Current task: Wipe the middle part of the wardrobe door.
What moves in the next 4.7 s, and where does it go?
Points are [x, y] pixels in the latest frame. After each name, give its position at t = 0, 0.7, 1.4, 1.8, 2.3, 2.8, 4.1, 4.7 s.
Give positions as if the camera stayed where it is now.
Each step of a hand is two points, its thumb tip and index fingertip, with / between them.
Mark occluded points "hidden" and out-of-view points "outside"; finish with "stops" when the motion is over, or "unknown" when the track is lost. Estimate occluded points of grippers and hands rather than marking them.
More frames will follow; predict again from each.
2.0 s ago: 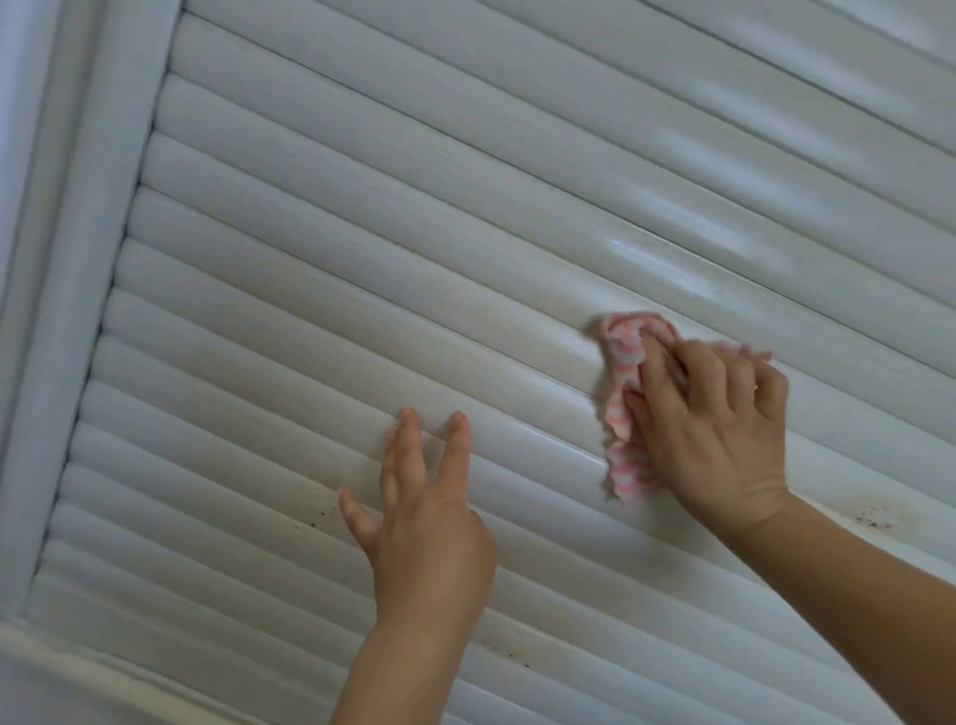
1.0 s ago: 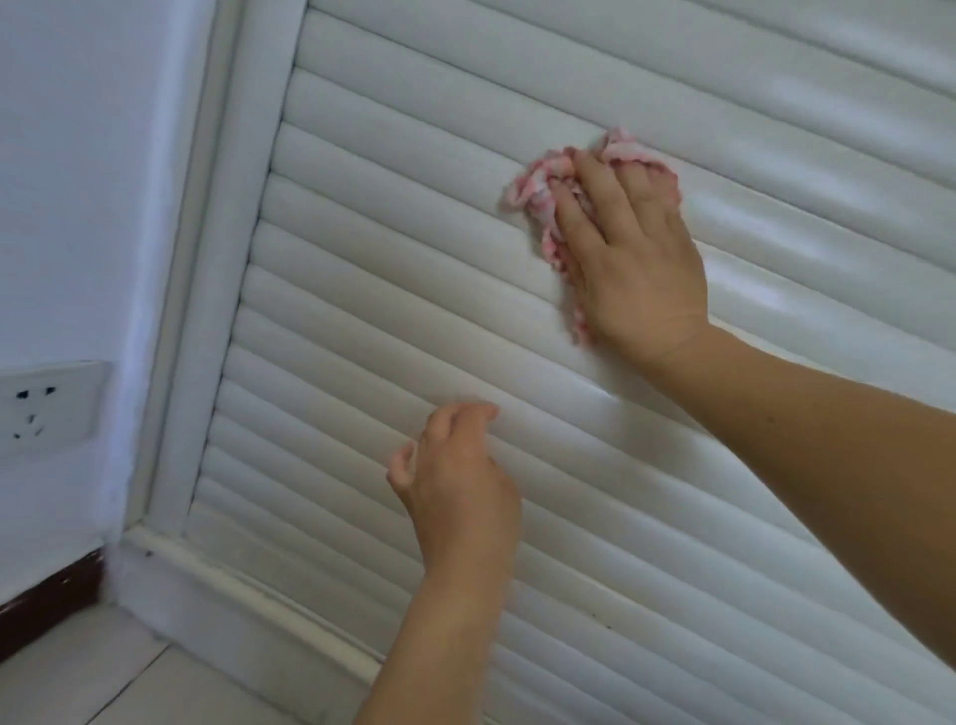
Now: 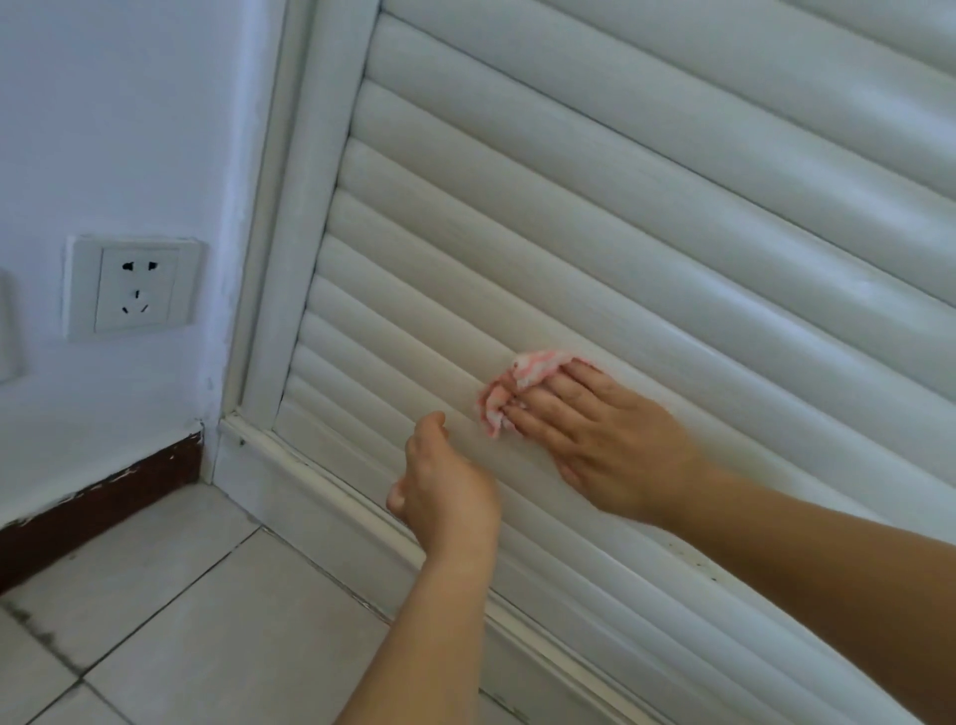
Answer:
pink and white striped cloth: [520, 383] [447, 355] [436, 345] [579, 432] [479, 267] [515, 397] [697, 514] [900, 660]
left hand: [442, 471]/[433, 413] [438, 484]/[421, 412] [464, 491]/[406, 416] [464, 501]/[405, 426] [471, 498]/[409, 421] [457, 502]/[401, 440] [559, 520]/[545, 436] [865, 556]/[859, 563]
right hand: [552, 441]/[519, 391] [465, 426]/[430, 377] [466, 391]/[442, 351] [637, 468]/[576, 437] [513, 338]/[490, 279] [565, 441]/[529, 403] [759, 550]/[697, 523] outside/[858, 582]

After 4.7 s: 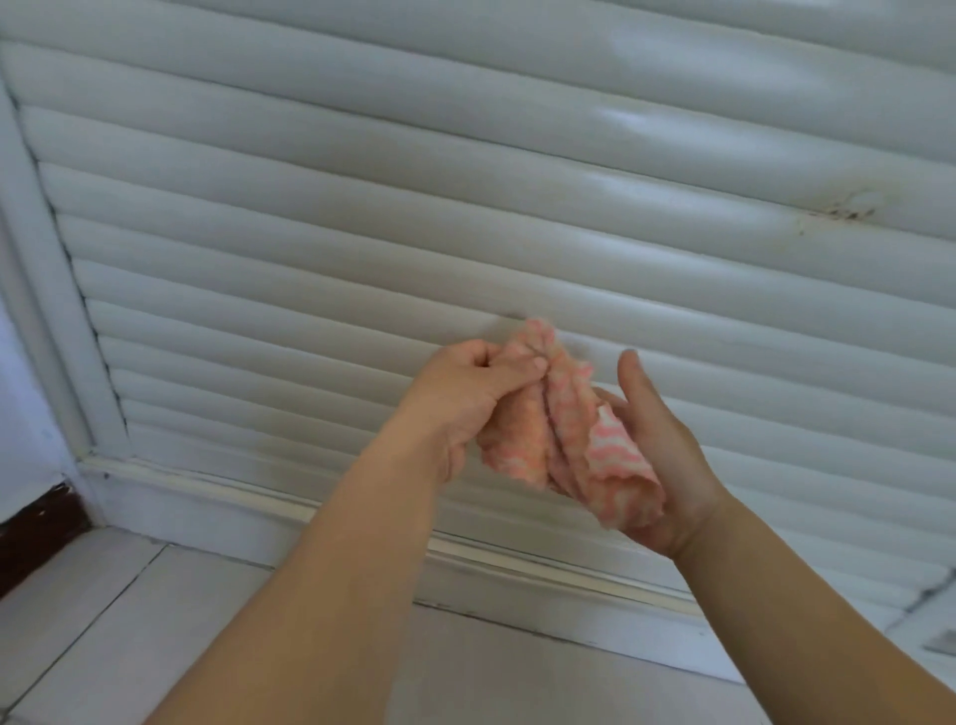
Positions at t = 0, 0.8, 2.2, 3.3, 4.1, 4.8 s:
pink and white striped cloth: [565, 426] [566, 430] [606, 427] [689, 353] [471, 357] [575, 387]
left hand: [541, 363]/[527, 369] [546, 378]/[548, 367] [572, 391]/[574, 404] [420, 359]/[422, 334] [386, 402]/[386, 315] [383, 410]/[386, 315]
right hand: [602, 358]/[529, 383] [632, 383]/[629, 386] [631, 355]/[576, 372] [681, 348]/[692, 306] [458, 407]/[426, 367] [542, 442]/[531, 394]

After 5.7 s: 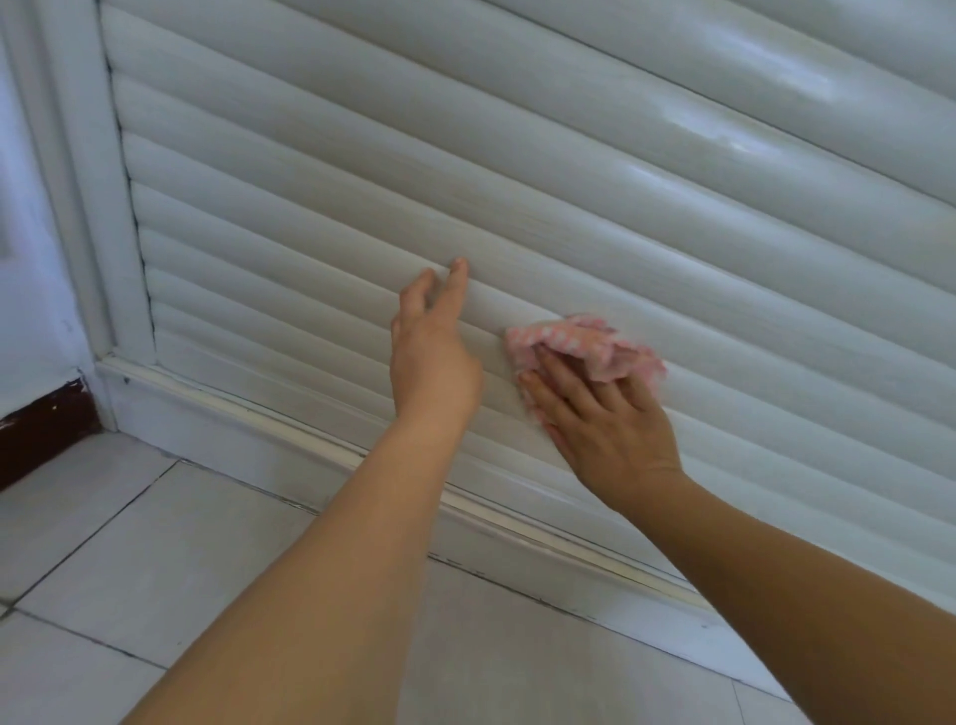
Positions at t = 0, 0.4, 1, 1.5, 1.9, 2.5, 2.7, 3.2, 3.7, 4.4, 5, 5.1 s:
pink and white striped cloth: [583, 351] [554, 375] [569, 410] [605, 428] [564, 377] [494, 352] [509, 390] [727, 468] [722, 359] [788, 284] outside [892, 289]
left hand: [433, 353]/[454, 256] [456, 360]/[440, 253] [444, 364]/[434, 258] [426, 375]/[426, 264] [438, 372]/[431, 273] [436, 361]/[454, 303] [458, 382]/[457, 295] [462, 387]/[463, 303] [549, 391]/[572, 304] [649, 360]/[666, 260] [737, 315]/[807, 182] [804, 271]/[871, 147]
right hand: [550, 407]/[528, 357] [535, 433]/[499, 380] [545, 461]/[524, 405] [592, 473]/[567, 425] [538, 423]/[527, 374] [465, 413]/[442, 356] [497, 442]/[466, 397] [704, 513]/[683, 460] [680, 411]/[676, 358] [707, 338]/[740, 273] [864, 326]/[915, 292] [798, 315]/[847, 264]

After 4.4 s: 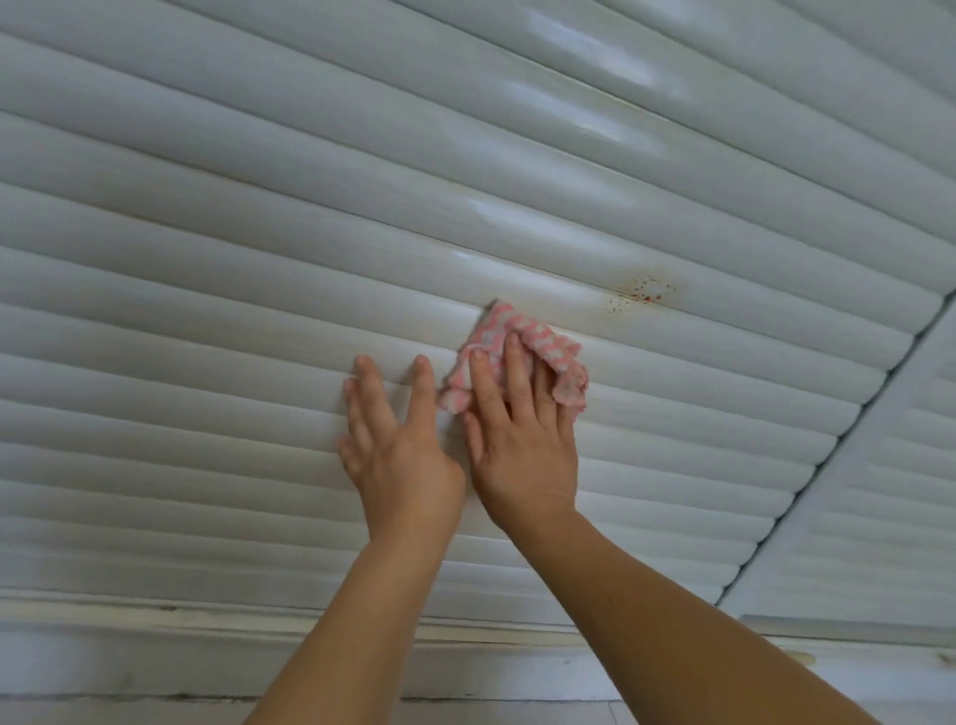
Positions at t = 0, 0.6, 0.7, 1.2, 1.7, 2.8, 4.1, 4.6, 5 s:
pink and white striped cloth: [517, 351] [635, 360] [586, 344] [626, 357] [639, 326] [579, 292] [686, 289] [756, 308] [671, 265]
left hand: [420, 439]/[413, 349] [466, 391]/[486, 281] [502, 349]/[518, 253] [462, 397]/[490, 288] [464, 368]/[512, 256] [438, 380]/[474, 286] [441, 356]/[487, 249] [457, 365]/[480, 255] [514, 351]/[551, 251]
right hand: [468, 407]/[482, 348] [576, 375]/[608, 341] [528, 376]/[555, 329] [585, 391]/[600, 343] [594, 356]/[619, 309] [550, 345]/[547, 283] [640, 312]/[668, 265] [707, 320]/[742, 284] [654, 307]/[632, 270]

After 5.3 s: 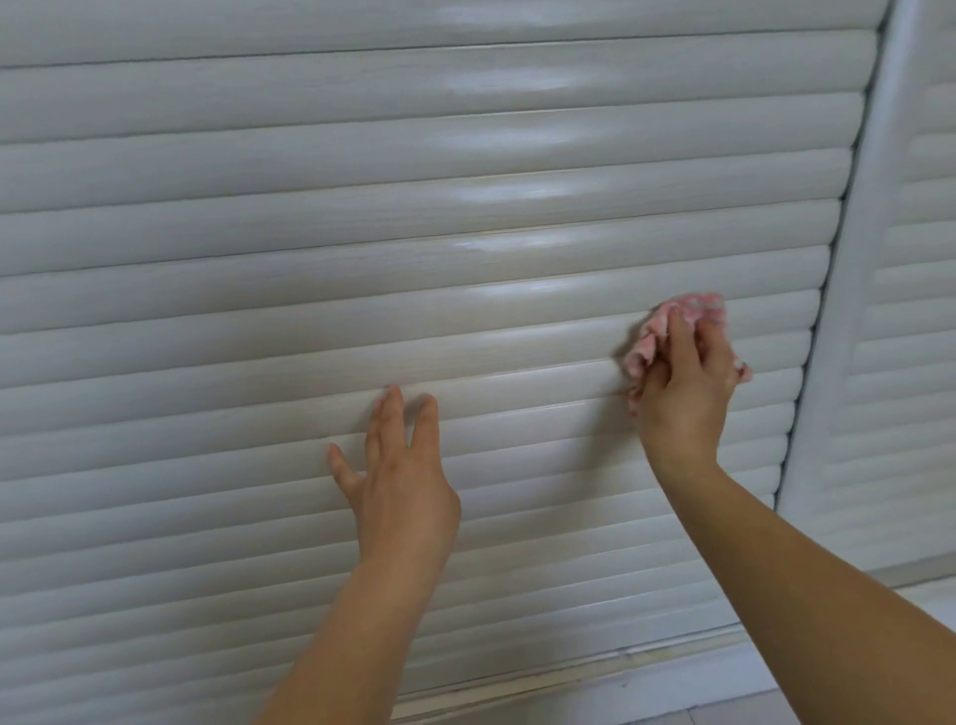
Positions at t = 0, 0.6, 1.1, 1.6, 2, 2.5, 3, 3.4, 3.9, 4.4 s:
pink and white striped cloth: [681, 336] [441, 344] [234, 369] [231, 372] [236, 376] [214, 411] [484, 386] [673, 374] [589, 446] [477, 118]
left hand: [408, 476]/[416, 381] [329, 482]/[334, 399] [233, 506]/[248, 451] [223, 558]/[246, 500] [205, 563]/[242, 506] [186, 564]/[217, 521] [322, 508]/[361, 474] [456, 474]/[497, 444] [514, 441]/[544, 422] [401, 106]/[426, 107]
right hand: [660, 349]/[666, 315] [440, 375]/[423, 345] [229, 395]/[227, 370] [237, 385]/[224, 362] [238, 393]/[228, 367] [235, 450]/[202, 422] [483, 411]/[461, 377] [682, 356]/[661, 350] [612, 414]/[594, 396] [510, 85]/[455, 78]

